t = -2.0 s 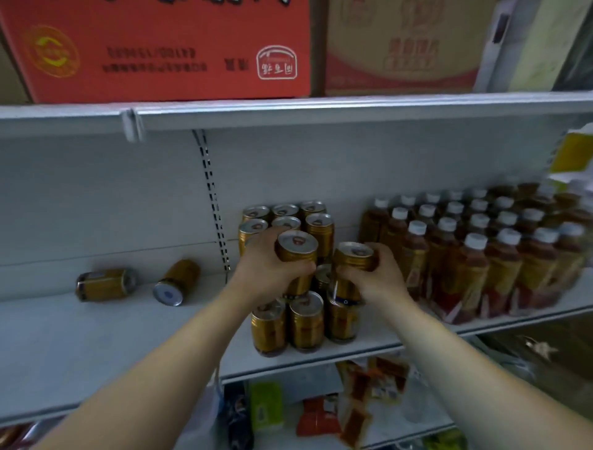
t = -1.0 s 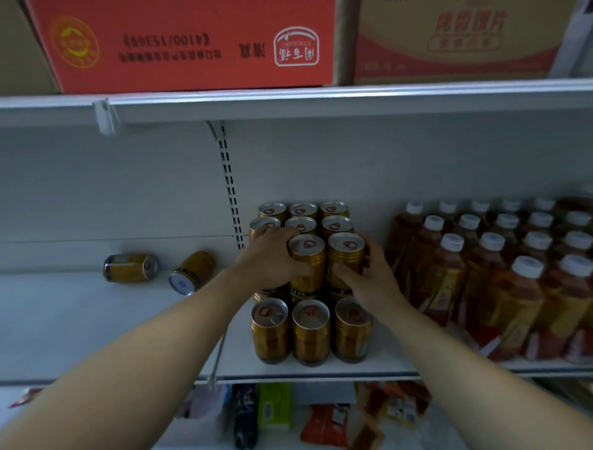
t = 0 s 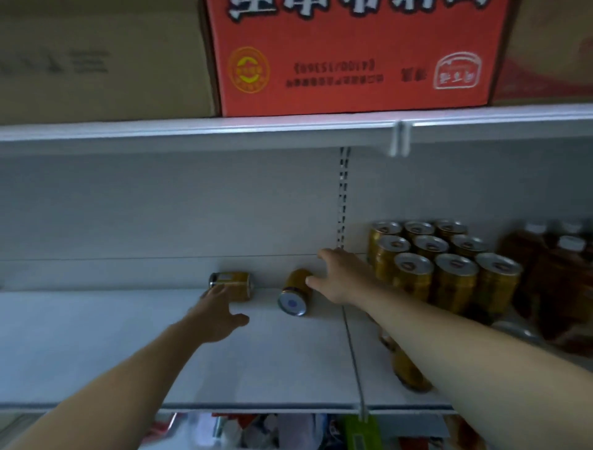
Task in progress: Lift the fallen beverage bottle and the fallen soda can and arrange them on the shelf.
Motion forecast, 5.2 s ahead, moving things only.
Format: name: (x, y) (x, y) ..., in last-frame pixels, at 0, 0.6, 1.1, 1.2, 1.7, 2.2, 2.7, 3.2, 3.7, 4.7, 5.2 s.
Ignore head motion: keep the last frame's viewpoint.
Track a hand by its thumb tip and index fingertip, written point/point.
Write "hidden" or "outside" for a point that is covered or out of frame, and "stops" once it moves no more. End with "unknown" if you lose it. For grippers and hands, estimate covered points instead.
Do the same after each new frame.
gold soda can: (232, 285) (236, 292) (224, 305) (229, 316) (282, 319) (433, 317) stops
gold soda can: (296, 292) (299, 290) (279, 297) (278, 300) (350, 309) (489, 312) (483, 311) (479, 319) stops
left hand: (248, 317)/(240, 285) (239, 309)/(242, 266) (240, 304)/(225, 292) (240, 311)/(227, 300) (279, 304)/(269, 292) (453, 319)/(423, 285) (453, 328)/(414, 286) (384, 241)/(400, 253) (378, 250)/(409, 256) (389, 275)/(410, 282) (415, 247)/(395, 238)
right hand: (306, 277)/(318, 253) (278, 287)/(306, 281) (267, 306)/(285, 275) (268, 310)/(273, 280) (333, 305)/(345, 274) (464, 312)/(479, 280) (474, 329)/(481, 273) (485, 243)/(480, 244) (483, 251)/(480, 242) (498, 270)/(490, 267) (446, 246)/(445, 226)

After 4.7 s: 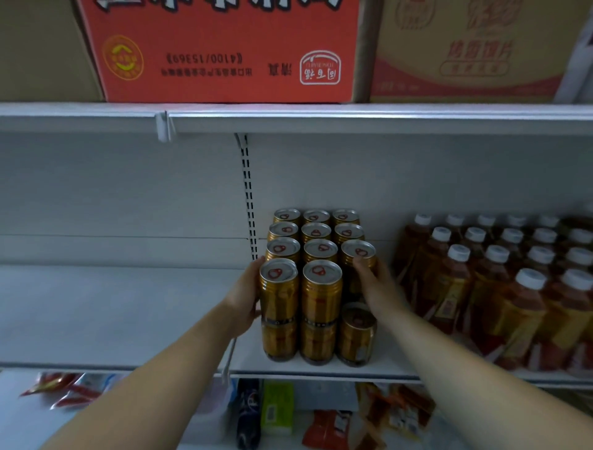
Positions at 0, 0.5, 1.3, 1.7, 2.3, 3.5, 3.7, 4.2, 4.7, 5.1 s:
left hand: (260, 255)/(285, 264) (287, 231)/(279, 223) (308, 234)/(300, 215) (298, 222)/(298, 223) (293, 325)/(265, 266) (379, 265)/(368, 239) (422, 269)/(407, 230) (485, 242)/(445, 227) (446, 217)/(425, 224) (445, 221)/(456, 236)
right hand: (355, 255)/(355, 252) (319, 232)/(336, 215) (316, 227)/(331, 210) (317, 223)/(333, 223) (337, 288)/(361, 247) (440, 238)/(452, 220) (483, 241)/(496, 224) (515, 234)/(506, 224) (506, 235)/(487, 212) (501, 227)/(484, 213)

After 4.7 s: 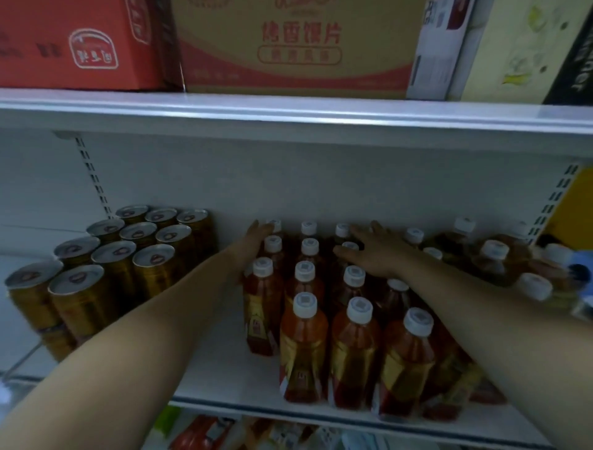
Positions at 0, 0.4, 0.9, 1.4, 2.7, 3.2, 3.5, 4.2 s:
left hand: (277, 224)/(275, 230) (279, 228)/(291, 246) (289, 263)/(285, 237) (326, 342)/(316, 271) (460, 336)/(412, 265) (517, 344)/(495, 281) (536, 352)/(496, 298) (538, 323)/(485, 272)
right hand: (334, 248)/(350, 221) (335, 239)/(349, 222) (321, 270)/(337, 239) (360, 328)/(388, 279) (430, 244)/(434, 222) (499, 258)/(510, 223) (515, 249)/(512, 225) (502, 237)/(501, 211)

